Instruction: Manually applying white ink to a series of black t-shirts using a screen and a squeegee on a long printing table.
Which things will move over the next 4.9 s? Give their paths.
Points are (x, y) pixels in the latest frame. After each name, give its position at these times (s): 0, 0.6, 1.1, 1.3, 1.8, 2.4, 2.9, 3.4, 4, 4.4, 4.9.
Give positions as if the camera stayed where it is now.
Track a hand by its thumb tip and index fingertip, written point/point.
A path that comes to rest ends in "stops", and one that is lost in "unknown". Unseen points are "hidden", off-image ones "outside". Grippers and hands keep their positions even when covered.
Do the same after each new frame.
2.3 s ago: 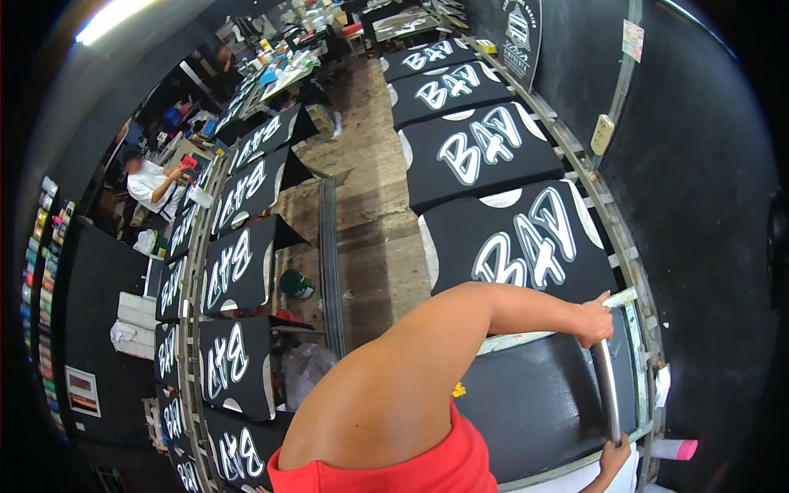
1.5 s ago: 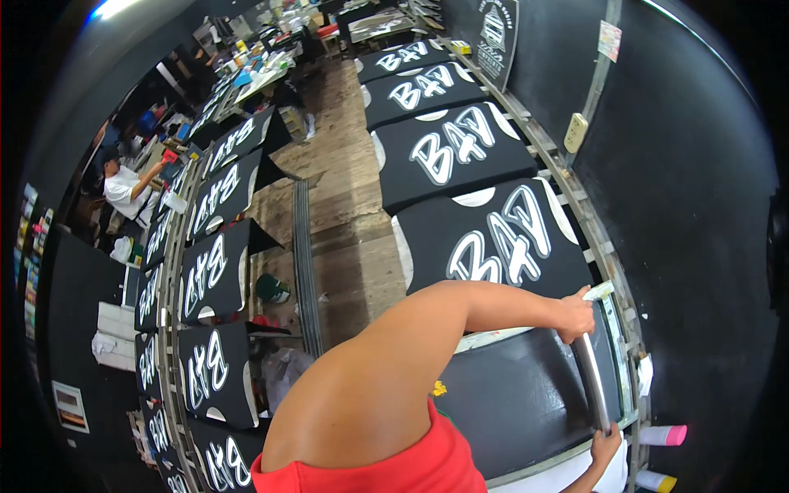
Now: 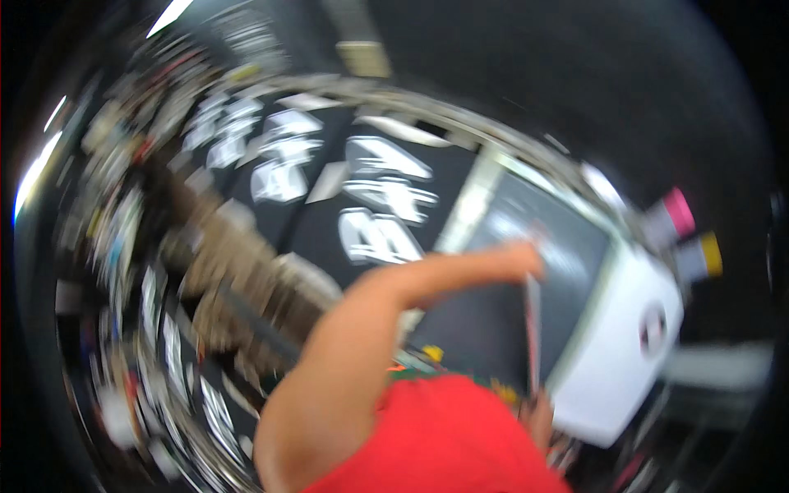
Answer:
metal-handled squeegee: (533, 333) (523, 277) (523, 292) (531, 286) (550, 233) (501, 325) (548, 233) (472, 370) (553, 221) (475, 363) (506, 302)
left hand: (525, 276)/(533, 277) (453, 281)/(467, 275) (458, 341)/(498, 314) (467, 329)/(508, 305) (486, 197)/(504, 186) (438, 288)/(454, 277) (486, 202)/(503, 190) (405, 338)/(425, 321) (492, 190)/(502, 183) (412, 330)/(427, 316) (439, 324)/(428, 311)
right hand: (525, 402)/(532, 389) (572, 296)/(575, 278) (580, 261)/(574, 240) (585, 259)/(581, 239) (601, 270)/(604, 254) (556, 360)/(558, 341) (599, 269)/(597, 252) (529, 401)/(530, 382) (602, 257)/(600, 243) (533, 393)/(535, 376) (580, 366)/(597, 366)

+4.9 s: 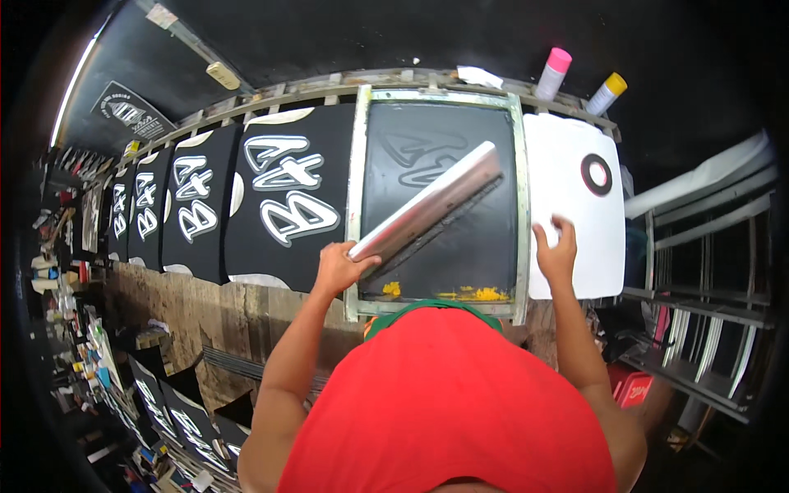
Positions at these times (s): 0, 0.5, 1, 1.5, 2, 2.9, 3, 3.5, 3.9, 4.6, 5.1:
metal-handled squeegee: (428, 206) (403, 195) (356, 201) (219, 331) (230, 353) (161, 355) (152, 347) (110, 340) (95, 354) (101, 386) (128, 438)
framed printing screen: (439, 200) (439, 200) (411, 197) (274, 280) (262, 299) (174, 310) (165, 303) (115, 300) (96, 323) (98, 371) (114, 419)
left hand: (377, 257)/(363, 252) (376, 246)/(366, 248) (336, 262)/(333, 265) (248, 377)/(251, 374) (263, 397)/(268, 392) (186, 384)/(194, 382) (173, 374)/(181, 372) (126, 355)/(134, 354) (108, 363)/(113, 362) (109, 384)/(113, 384) (129, 432)/(134, 432)
right hand: (535, 227)/(553, 219) (526, 269)/(528, 283) (516, 262)/(512, 273) (374, 267)/(387, 271) (355, 273)/(368, 267) (212, 269)/(219, 272) (195, 255)/(201, 258) (126, 243)/(129, 246) (97, 270)/(99, 273) (84, 320)/(86, 322) (98, 378)/(102, 378)

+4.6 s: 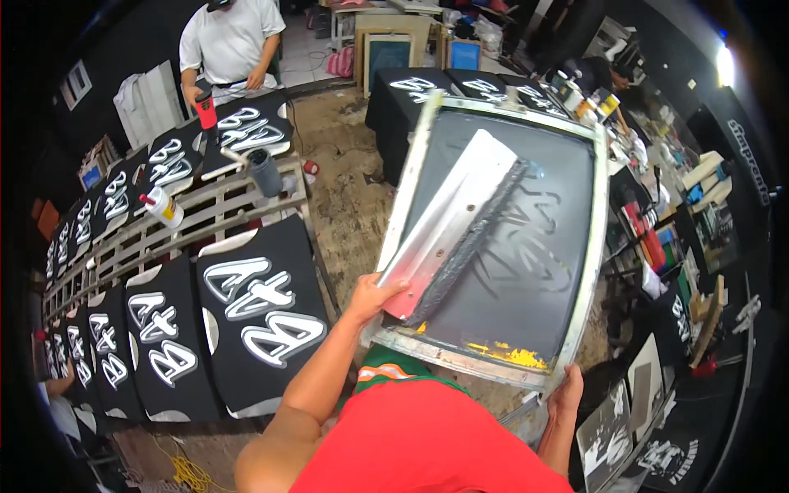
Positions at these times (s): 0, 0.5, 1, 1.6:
metal-handled squeegee: (452, 227) (367, 120) (391, 79) (381, 49)
framed printing screen: (499, 237) (427, 124) (423, 86) (409, 54)
left hand: (402, 281)/(402, 277) (342, 159)/(341, 165) (366, 99)/(364, 106) (359, 58)/(357, 65)
right hand: (567, 364)/(560, 356) (499, 208)/(496, 208) (486, 146)/(481, 151) (442, 96)/(437, 98)

